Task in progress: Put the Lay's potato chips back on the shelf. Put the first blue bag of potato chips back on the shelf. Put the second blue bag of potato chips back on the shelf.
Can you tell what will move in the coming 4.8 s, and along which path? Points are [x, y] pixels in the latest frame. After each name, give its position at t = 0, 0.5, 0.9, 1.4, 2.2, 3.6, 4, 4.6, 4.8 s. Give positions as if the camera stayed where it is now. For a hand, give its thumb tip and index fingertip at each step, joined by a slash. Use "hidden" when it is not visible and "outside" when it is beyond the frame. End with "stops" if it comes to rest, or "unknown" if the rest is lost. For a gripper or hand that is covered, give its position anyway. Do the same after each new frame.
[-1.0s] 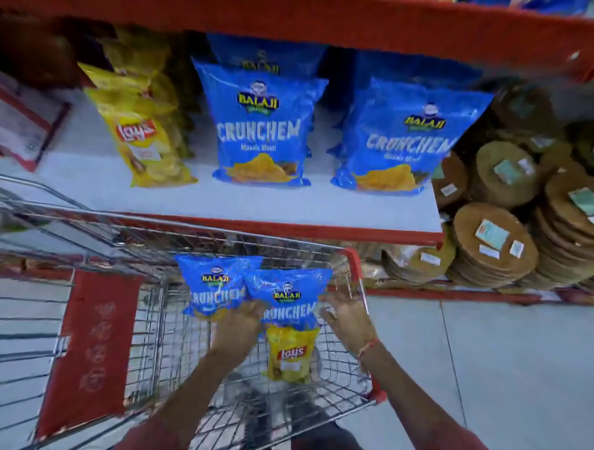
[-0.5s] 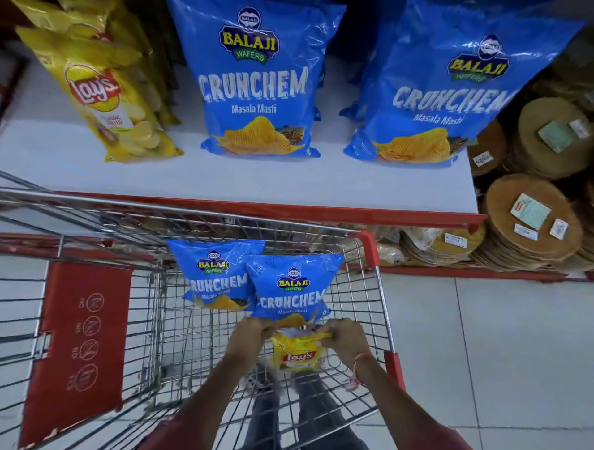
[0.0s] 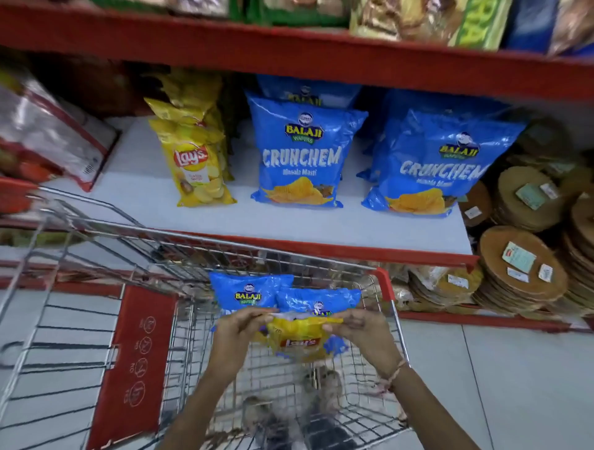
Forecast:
yellow Lay's chips bag: [301, 339] [228, 233] [206, 184] stops
blue Balaji Crunchem chips bag: [320, 308] [320, 308] [320, 308] [320, 308] [314, 332] [333, 201] [331, 194] stops
left hand: [267, 320]/[274, 315] [192, 209]/[192, 203] [169, 146]/[171, 145] [197, 233]/[192, 220] [273, 309]/[278, 308] [281, 149]/[283, 144] [245, 220]/[244, 209] [214, 274]/[211, 275] [211, 277]/[206, 274]
right hand: [330, 333]/[331, 324] [259, 210]/[261, 200] [230, 155]/[232, 149] [263, 232]/[270, 220] [353, 316]/[356, 313] [394, 163]/[401, 162] [359, 218]/[397, 199] [282, 288]/[284, 288] [280, 289]/[283, 293]

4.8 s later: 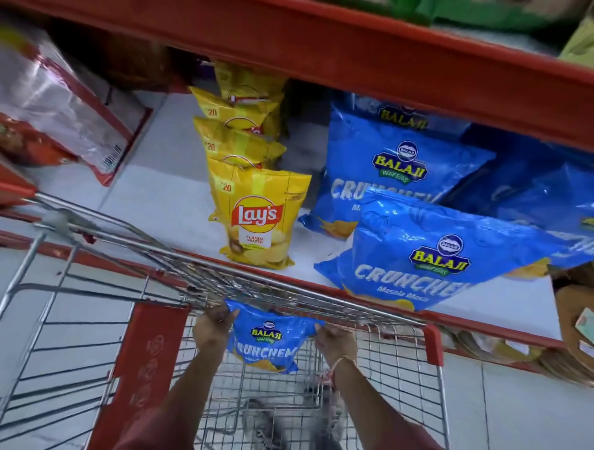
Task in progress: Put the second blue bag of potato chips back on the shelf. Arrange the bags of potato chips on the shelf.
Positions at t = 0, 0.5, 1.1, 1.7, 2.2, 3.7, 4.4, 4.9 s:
blue Balaji Crunchem chips bag: [432, 260] [432, 260] [432, 260] [432, 260] [432, 260] [435, 280] [405, 272] [420, 278]
blue Balaji Crunchem chips bag: [267, 339] [310, 372] outside outside outside stops
left hand: [237, 302]/[232, 299] [263, 360]/[254, 341] [537, 346]/[511, 331] [583, 276]/[555, 264] [348, 235]/[357, 224] [367, 196]/[362, 159] [335, 181]/[331, 175] outside/[588, 202]
right hand: [315, 328]/[315, 330] [385, 379]/[378, 378] outside outside [517, 247]/[553, 200] [508, 232]/[527, 189] [501, 227]/[499, 206] outside

